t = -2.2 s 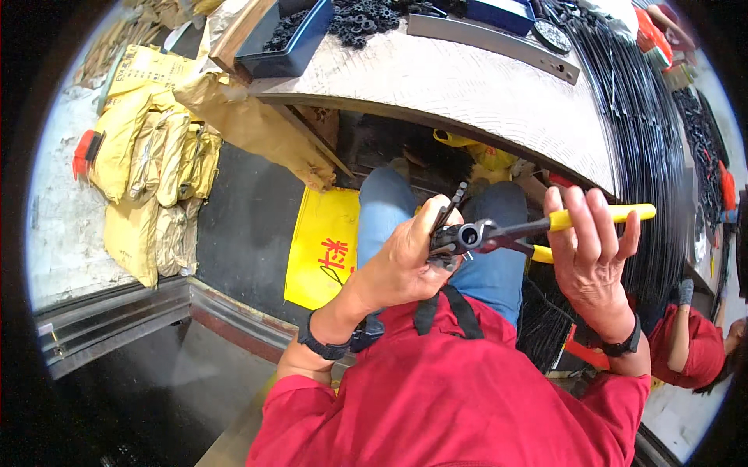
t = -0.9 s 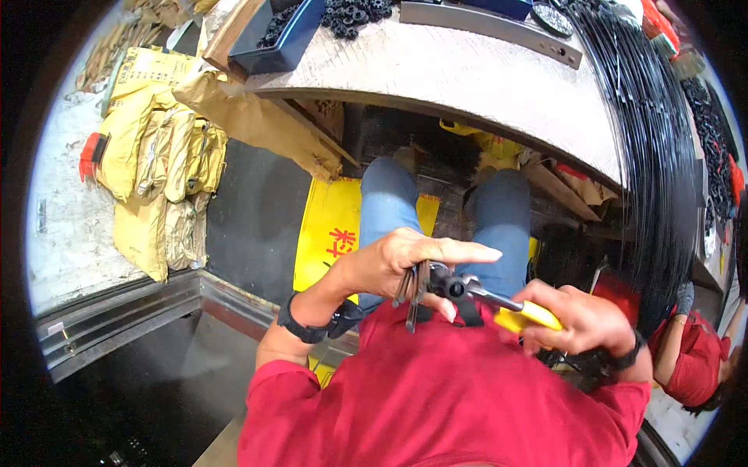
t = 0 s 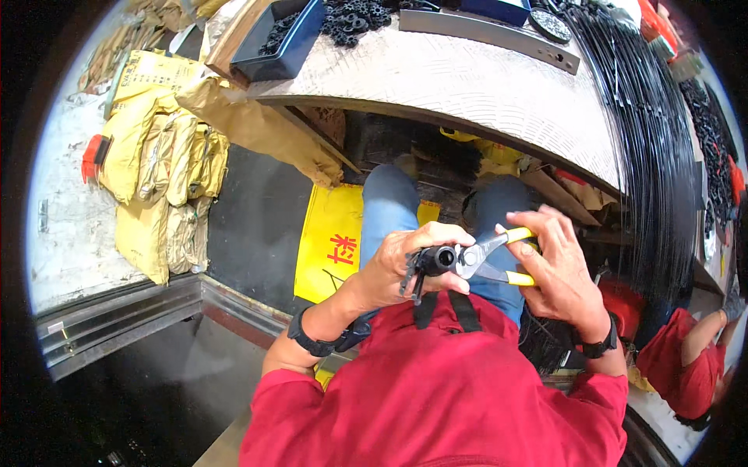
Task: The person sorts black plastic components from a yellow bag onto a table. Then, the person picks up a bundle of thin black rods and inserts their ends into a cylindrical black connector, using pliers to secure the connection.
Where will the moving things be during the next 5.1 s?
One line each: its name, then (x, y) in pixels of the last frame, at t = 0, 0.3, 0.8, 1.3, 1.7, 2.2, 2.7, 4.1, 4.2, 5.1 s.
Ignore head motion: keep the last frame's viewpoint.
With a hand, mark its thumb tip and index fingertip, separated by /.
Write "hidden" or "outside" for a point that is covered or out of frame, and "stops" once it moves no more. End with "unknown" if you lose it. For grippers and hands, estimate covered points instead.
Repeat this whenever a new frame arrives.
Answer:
bundle of thin black rods with cylindrical connector: (429, 262) (430, 247) (367, 243) (360, 242) (357, 243) (359, 255) (355, 235) (350, 219) (348, 220) (387, 227)
yellow-handled pliers: (500, 257) (493, 254) (463, 209) (459, 216) (454, 247) (462, 279) (450, 227) (445, 228) (443, 229) (565, 21)
left hand: (464, 293)/(465, 241) (460, 277)/(458, 235) (408, 247)/(379, 172) (405, 246)/(387, 174) (406, 261)/(391, 181) (390, 286)/(414, 235) (400, 256)/(395, 212) (334, 228)/(391, 212) (338, 237)/(384, 216) (375, 237)/(417, 201)
right hand: (521, 275)/(509, 242) (502, 270)/(498, 247) (486, 208)/(464, 168) (470, 212)/(448, 178) (473, 271)/(471, 247) (488, 296)/(454, 276) (487, 238)/(476, 218) (466, 257)/(463, 228) (460, 259)/(456, 227) (568, 35)/(571, 35)

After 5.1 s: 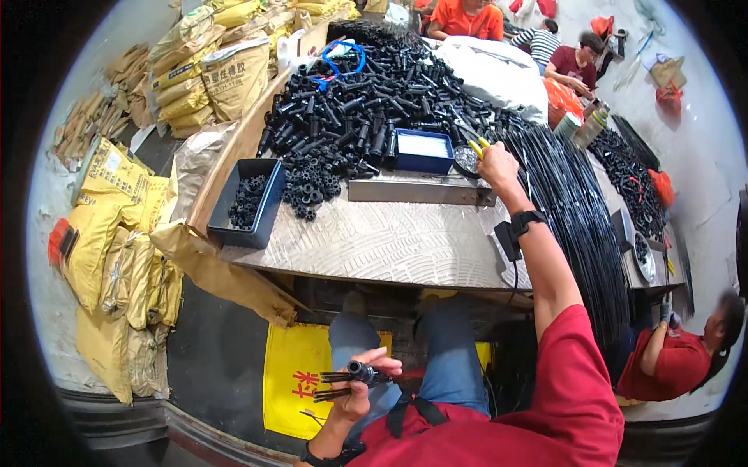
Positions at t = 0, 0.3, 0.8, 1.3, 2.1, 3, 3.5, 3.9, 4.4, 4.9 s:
bundle of thin black rods with cylindrical connector: (362, 375) (360, 367) (363, 349) (401, 379) (409, 387) (390, 390) (393, 392) (393, 392) (360, 388) (373, 383)
yellow-handled pliers: (479, 146) (474, 144) (474, 210) (468, 351) (483, 367) (455, 371) (454, 371) (451, 371) (452, 377) (437, 375)
left hand: (357, 385)/(381, 349) (356, 380)/(378, 344) (359, 360)/(384, 328) (408, 393)/(419, 368) (414, 407)/(419, 378) (393, 410)/(408, 378) (395, 411)/(408, 377) (399, 410)/(405, 373) (362, 403)/(390, 369) (373, 401)/(392, 365)
right hand: (483, 160)/(485, 158) (474, 160)/(480, 157) (458, 246)/(454, 246) (418, 365)/(426, 356) (418, 387)/(427, 381) (403, 388)/(410, 384) (410, 385)/(411, 383) (403, 386)/(410, 382) (475, 370)/(470, 362) (467, 354)/(453, 330)

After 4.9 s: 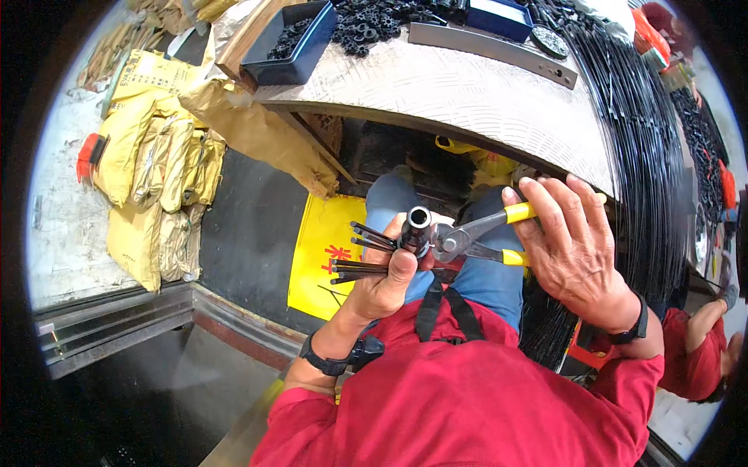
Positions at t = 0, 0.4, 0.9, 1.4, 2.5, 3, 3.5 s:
bundle of thin black rods with cylindrical connector: (408, 241) (396, 241) (398, 255) (392, 228) (446, 231) (440, 246) (435, 258)
yellow-handled pliers: (497, 236) (479, 238) (500, 254) (518, 122) (535, 99) stops
left hand: (403, 261)/(435, 228) (389, 259)/(431, 212) (392, 278)/(428, 248) (397, 242)/(411, 207) (452, 220)/(445, 200) (442, 252)/(450, 229) (444, 271)/(454, 247)
right hand: (529, 232)/(519, 194) (506, 248)/(506, 232) (542, 282)/(524, 260) (511, 156)/(526, 130) (435, 249)/(421, 215) (472, 233)/(462, 223) (367, 58)/(374, 47)

